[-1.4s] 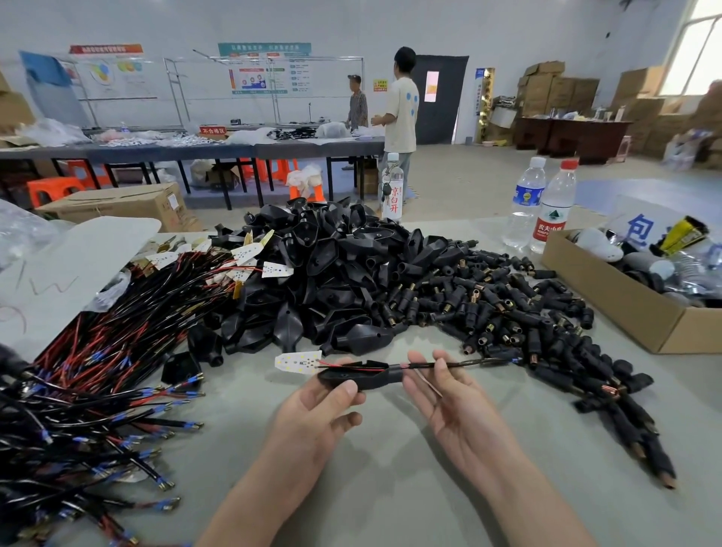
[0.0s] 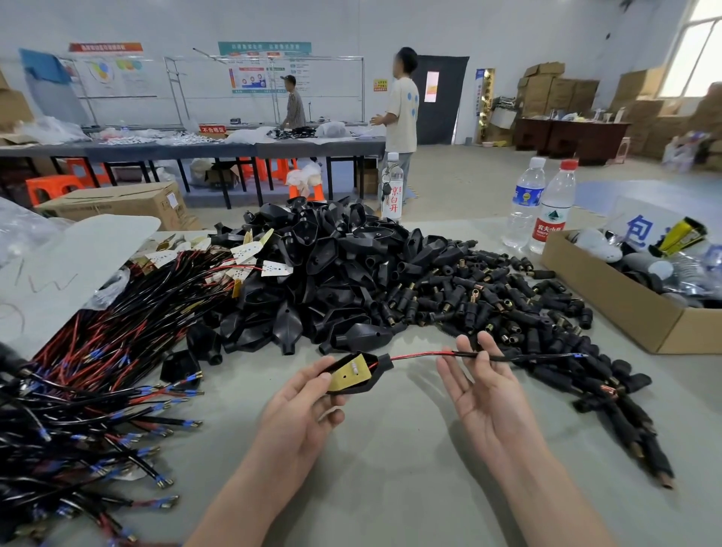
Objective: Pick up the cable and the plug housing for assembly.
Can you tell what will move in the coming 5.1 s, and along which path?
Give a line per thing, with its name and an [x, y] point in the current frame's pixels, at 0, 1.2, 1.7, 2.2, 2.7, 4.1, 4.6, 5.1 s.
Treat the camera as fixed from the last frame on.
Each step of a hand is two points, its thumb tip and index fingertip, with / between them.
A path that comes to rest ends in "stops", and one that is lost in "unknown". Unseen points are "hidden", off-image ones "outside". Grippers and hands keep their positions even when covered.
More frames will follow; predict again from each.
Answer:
red and black cable with LED board: [463, 354] [381, 369] [378, 367] [376, 363] [387, 369] [392, 364] [396, 361] [399, 360]
black teardrop plastic housing: [357, 373] [274, 376] [268, 376] [265, 376] [288, 374] [282, 375] [288, 377] [290, 377]
left hand: [329, 380]/[339, 363] [242, 374]/[257, 360] [236, 372]/[249, 359] [233, 373]/[247, 357] [258, 369]/[270, 356] [248, 373]/[260, 357] [253, 372]/[264, 357] [256, 376]/[269, 360]
right hand: [472, 352]/[472, 335] [489, 350]/[484, 341] [497, 344]/[487, 337] [492, 342]/[489, 333] [509, 344]/[499, 345] [465, 347]/[460, 350] [477, 345]/[469, 349] [487, 344]/[477, 349]

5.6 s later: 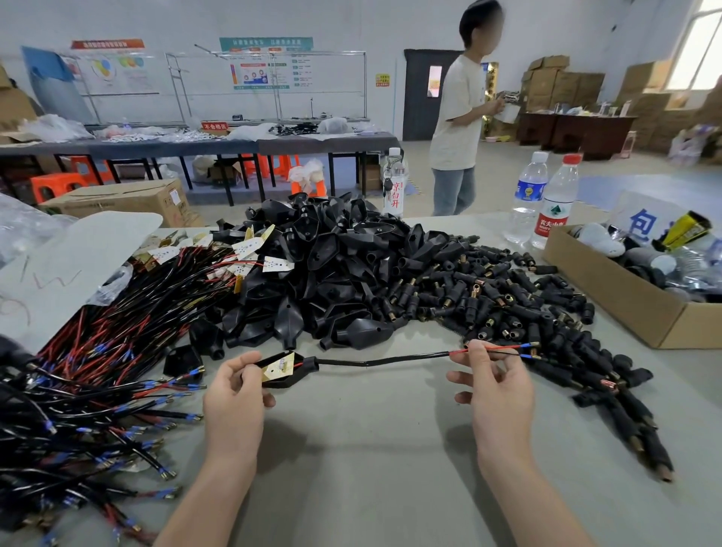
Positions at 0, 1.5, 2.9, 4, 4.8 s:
red and black cable with LED board: [398, 359] [367, 383] [276, 437] [278, 429] [279, 430]
black teardrop plastic housing: [284, 370] [226, 399] [202, 399] [210, 396] [213, 395]
left hand: [252, 369]/[262, 354] [291, 364]/[299, 348] [350, 378]/[354, 394] [371, 391]/[368, 405] [371, 393]/[369, 404]
right hand: [478, 343]/[473, 346] [447, 341]/[426, 347] [404, 294]/[399, 290] [437, 394]/[422, 374] [444, 393]/[421, 371]

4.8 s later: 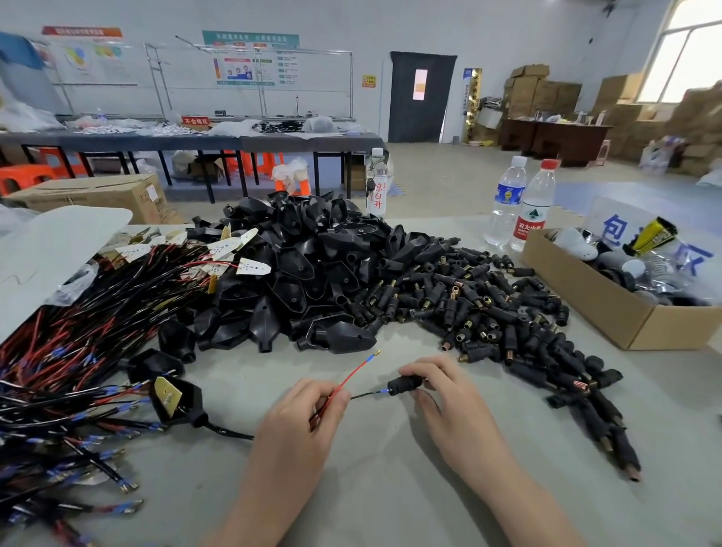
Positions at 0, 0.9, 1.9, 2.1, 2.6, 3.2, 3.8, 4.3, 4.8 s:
red and black cable with LED board: [248, 438] [250, 437] [249, 425] [249, 427] [318, 414] [340, 396] stops
black teardrop plastic housing: [177, 401] [172, 401] [180, 404] [182, 404] [199, 404] [206, 405] stops
black cylindrical plug sleeve with brass thread: [405, 385] [364, 407] [359, 386] [361, 388] [372, 387] [382, 381] [385, 379] [384, 382] [377, 383]
left hand: [345, 397]/[343, 408] [344, 398]/[350, 391] [342, 391]/[350, 382] [341, 388]/[352, 378] [296, 352]/[330, 356] [337, 396]/[325, 409] [344, 402]/[330, 413] [341, 396]/[327, 410] [334, 388]/[344, 394]
right hand: [420, 396]/[398, 374] [374, 409]/[361, 397] [404, 368]/[399, 357] [382, 380]/[362, 377] [397, 376]/[378, 375] [405, 374]/[387, 370] [408, 373]/[390, 369] [409, 370]/[390, 367] [404, 369]/[384, 370]

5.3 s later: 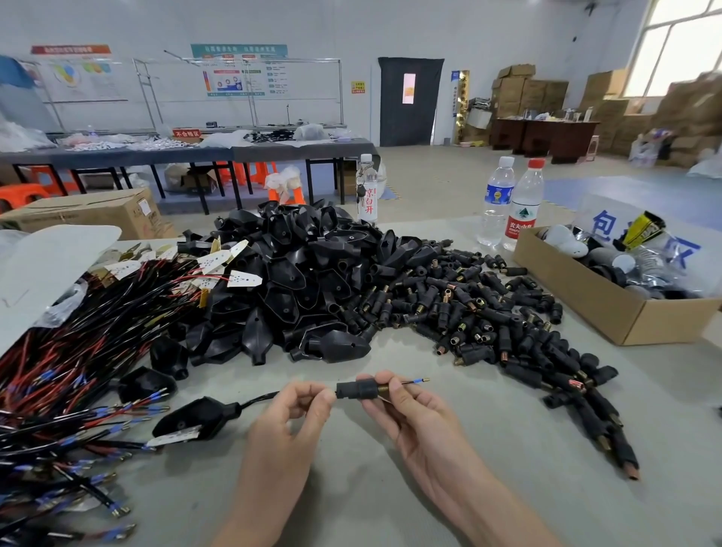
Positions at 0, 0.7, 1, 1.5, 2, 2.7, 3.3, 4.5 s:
red and black cable with LED board: [274, 395] [264, 401] [264, 401] [270, 402] [263, 404] [262, 408] [323, 422] [335, 423]
black cylindrical plug sleeve with brass thread: [359, 389] [364, 386] [359, 390] [362, 393] [358, 387] [363, 383] [355, 398] [361, 404]
left hand: [331, 394]/[331, 387] [332, 394]/[330, 392] [335, 399]/[330, 387] [331, 403]/[340, 396] [332, 397]/[331, 391] [336, 405]/[336, 403] [349, 416]/[348, 393] [354, 420]/[345, 424]
right hand: [388, 382]/[368, 382] [391, 380]/[371, 377] [386, 380]/[366, 380] [389, 382]/[371, 382] [392, 375]/[366, 373] [393, 371]/[372, 369] [385, 371]/[358, 376] [397, 372]/[386, 380]

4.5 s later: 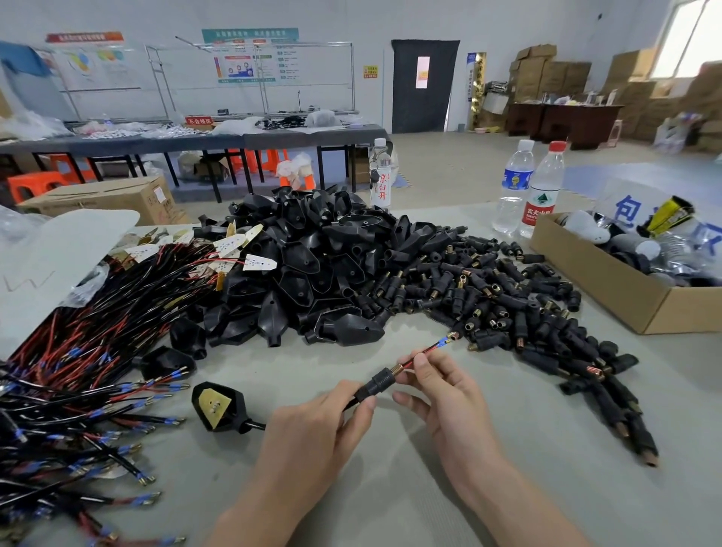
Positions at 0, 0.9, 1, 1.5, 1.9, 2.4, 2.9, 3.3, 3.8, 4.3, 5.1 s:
red and black cable with LED board: [351, 403] [358, 383] [362, 385] [361, 384] [363, 385] [365, 381] [362, 381] [421, 360] [417, 359] [405, 363] [432, 368]
black teardrop plastic housing: [220, 407] [228, 410] [226, 410] [235, 410] [246, 409] [251, 406] [255, 410] [260, 412] [259, 414] hidden hidden
black cylindrical plug sleeve with brass thread: [377, 385] [391, 371] [392, 372] [392, 373] [392, 373] [395, 369] [389, 370] [378, 379] [369, 384] [362, 384] [357, 384]
left hand: [369, 400]/[360, 404] [354, 392]/[355, 389] [353, 394]/[353, 393] [353, 394]/[348, 383] [350, 393]/[346, 386] [339, 391]/[336, 395] [343, 386]/[339, 391] [353, 395]/[352, 385] [359, 396]/[354, 382] [351, 394]/[348, 389] [345, 396]/[345, 388]
right hand: [413, 354]/[401, 362] [410, 361]/[399, 354] [410, 361]/[396, 356] [420, 356]/[401, 357] [416, 356]/[397, 356] [420, 355]/[402, 353] [415, 354]/[395, 352] [403, 363]/[384, 360] [400, 360]/[376, 362] [434, 343]/[413, 352] [382, 380]/[375, 372]

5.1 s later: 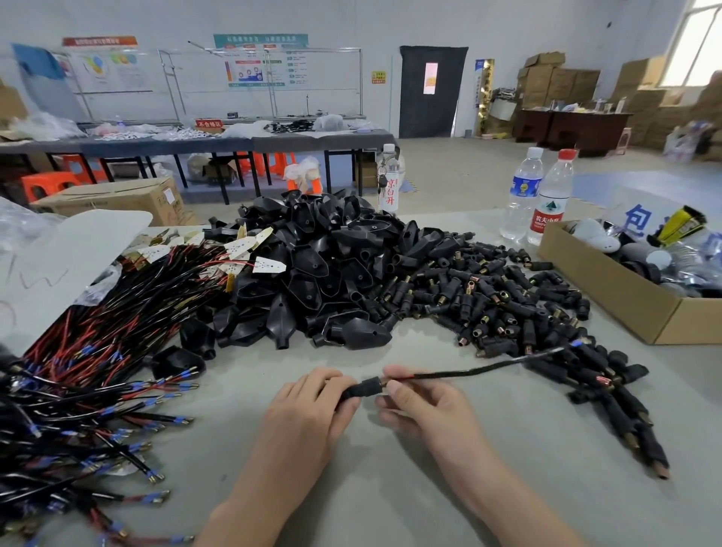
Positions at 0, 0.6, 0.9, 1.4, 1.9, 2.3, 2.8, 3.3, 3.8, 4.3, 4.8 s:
red and black cable with LED board: [440, 374] [458, 367] [459, 372] [462, 373] [478, 377] [485, 381] [479, 379] [477, 377] [471, 384] [456, 387] [449, 381]
black cylindrical plug sleeve with brass thread: [364, 388] [383, 380] [383, 381] [386, 382] [392, 382] [395, 383] [391, 383] [390, 384] [373, 387] [362, 400] [353, 405]
left hand: [353, 400]/[352, 392] [357, 406]/[350, 381] [361, 404]/[352, 381] [361, 404]/[351, 381] [368, 409]/[358, 383] [374, 410]/[360, 378] [372, 410]/[356, 376] [375, 417]/[360, 382] [370, 405]/[359, 383] [379, 405]/[370, 387] [365, 407]/[363, 398]
right hand: [390, 385]/[383, 377] [415, 366]/[405, 363] [405, 374]/[395, 360] [409, 368]/[396, 361] [413, 368]/[408, 357] [418, 367]/[411, 363] [416, 367]/[409, 367] [414, 367]/[408, 366] [408, 370]/[396, 367] [380, 384]/[371, 378] [386, 383]/[376, 396]

